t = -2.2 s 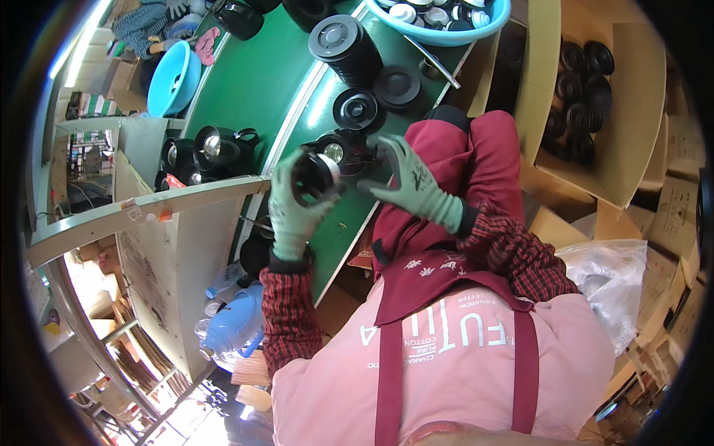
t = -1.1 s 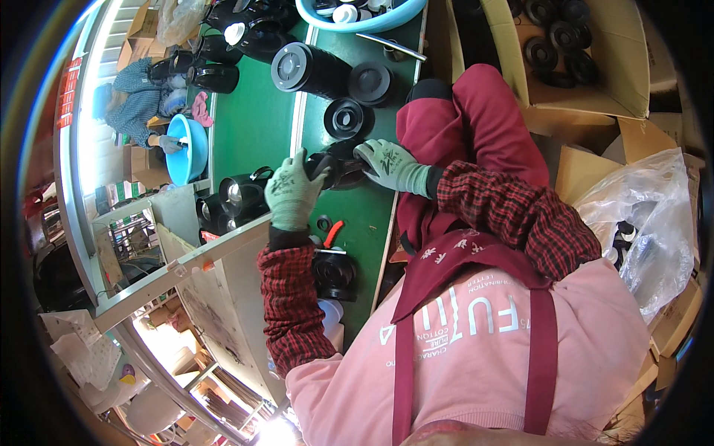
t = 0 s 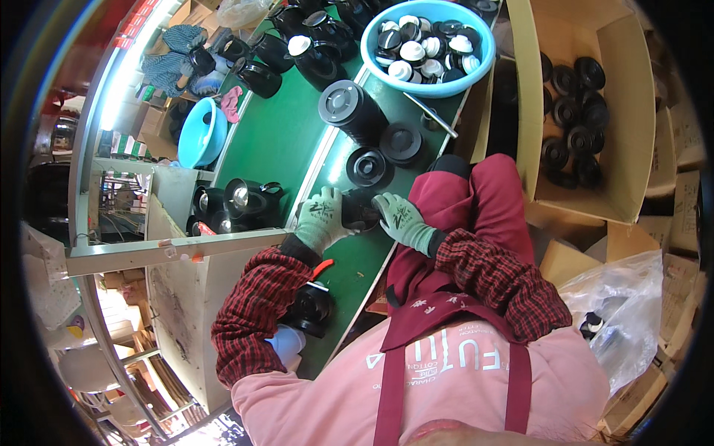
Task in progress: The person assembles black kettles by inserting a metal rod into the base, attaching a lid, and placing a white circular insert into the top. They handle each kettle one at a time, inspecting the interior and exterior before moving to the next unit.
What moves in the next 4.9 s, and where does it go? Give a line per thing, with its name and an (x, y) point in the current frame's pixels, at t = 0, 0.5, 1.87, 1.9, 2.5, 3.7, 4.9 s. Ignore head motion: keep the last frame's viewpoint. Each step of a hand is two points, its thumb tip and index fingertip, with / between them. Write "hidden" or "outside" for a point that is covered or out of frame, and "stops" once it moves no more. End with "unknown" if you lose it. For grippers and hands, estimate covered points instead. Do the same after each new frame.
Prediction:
black kettle: (359, 210) (364, 216) (291, 109) (291, 108) (287, 103) stops
black kettle: (250, 201) (250, 201) (250, 201) (250, 201) (252, 194) (427, 246) (337, 272)
left hand: (352, 234)/(335, 197) (347, 238)/(352, 193) (287, 97)/(272, 84) (288, 95)/(273, 83) (270, 191)/(246, 187) (396, 280)/(410, 253) (365, 279)/(339, 261)
right hand: (380, 220)/(376, 198) (385, 214)/(376, 193) (401, 242)/(400, 206) (400, 241)/(399, 206) (401, 241)/(400, 204) (447, 237)/(451, 230) (371, 198)/(367, 181)

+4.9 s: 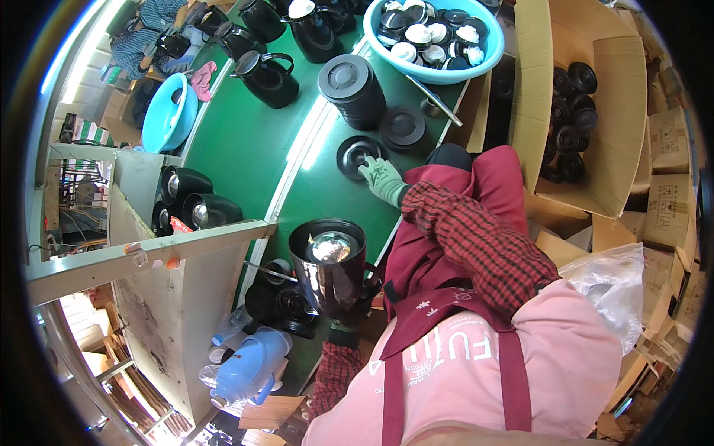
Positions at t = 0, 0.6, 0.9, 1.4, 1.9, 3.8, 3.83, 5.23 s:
black kettle: (331, 268) (335, 266) (369, 254) (393, 246) (407, 237) (418, 225) (419, 225) (425, 237)
round black kettle base: (360, 158) (370, 189) (377, 174) (444, 218) (461, 209) (487, 212) (489, 213) (475, 206)
left hand: (367, 274)/(339, 256) (370, 267)/(343, 252) (383, 272)/(366, 250) (381, 274)/(375, 250) (368, 254)/(359, 230) (377, 247)/(375, 217) (377, 246)/(375, 215) (378, 236)/(374, 203)
right hand: (363, 185)/(359, 167) (366, 214)/(356, 174) (372, 193)/(372, 158) (437, 258)/(428, 182) (452, 205)/(424, 191) (470, 213)/(469, 174) (468, 215)/(470, 179) (458, 179)/(434, 183)

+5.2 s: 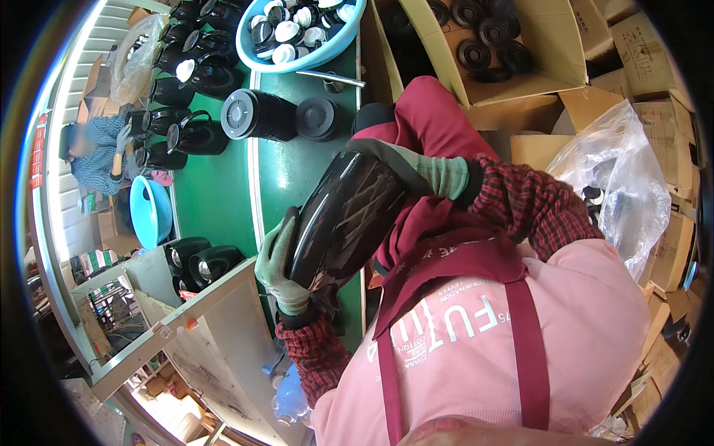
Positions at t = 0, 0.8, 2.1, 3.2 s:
black kettle: (346, 217) (373, 173) (390, 188) (416, 167)
round black kettle base: (382, 163) hidden hidden (415, 152)
left hand: (308, 237)/(289, 213) (348, 226)/(286, 180) (411, 220)/(314, 168) (435, 192)/(401, 151)
right hand: (352, 149)/(335, 164) (401, 134)/(379, 132) (407, 177)/(399, 155) (398, 100)/(391, 98)

